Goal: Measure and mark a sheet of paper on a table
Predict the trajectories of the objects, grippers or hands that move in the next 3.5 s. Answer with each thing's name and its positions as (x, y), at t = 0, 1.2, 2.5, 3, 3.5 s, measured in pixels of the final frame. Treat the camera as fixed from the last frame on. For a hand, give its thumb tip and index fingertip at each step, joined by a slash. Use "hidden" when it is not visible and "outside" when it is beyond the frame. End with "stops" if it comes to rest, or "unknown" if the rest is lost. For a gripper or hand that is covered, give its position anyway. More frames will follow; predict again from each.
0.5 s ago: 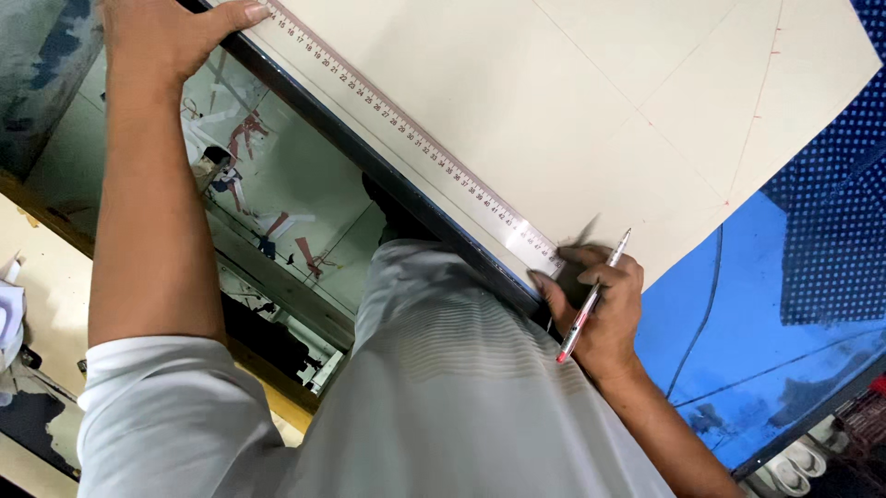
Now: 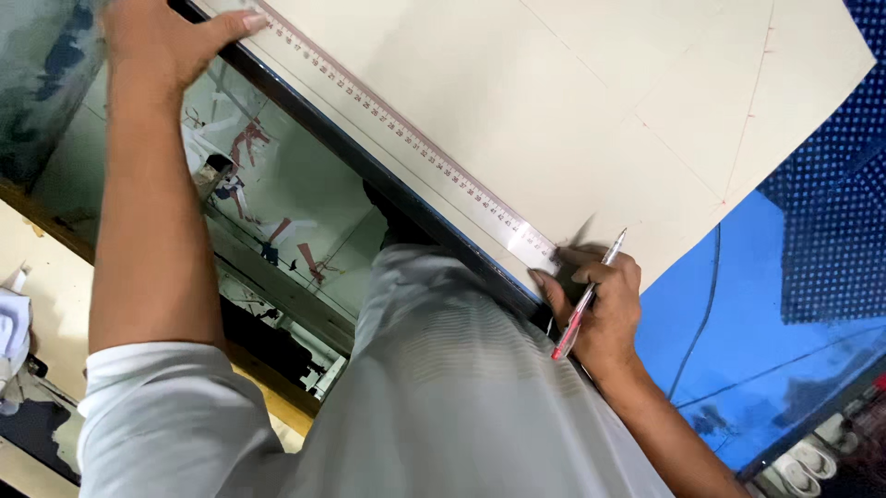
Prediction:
clear plastic ruler: (381, 127) (363, 118) (353, 109) (357, 123) (342, 113)
red and silver pen: (590, 293) (583, 300) (640, 295) (348, 19) outside
left hand: (249, 24)/outside (318, 72)/outside (319, 76)/outside (334, 93)/outside (325, 82)/outside
right hand: (537, 276)/(576, 274) (535, 280)/(571, 277) (588, 279)/(623, 255) (304, 11)/outside outside

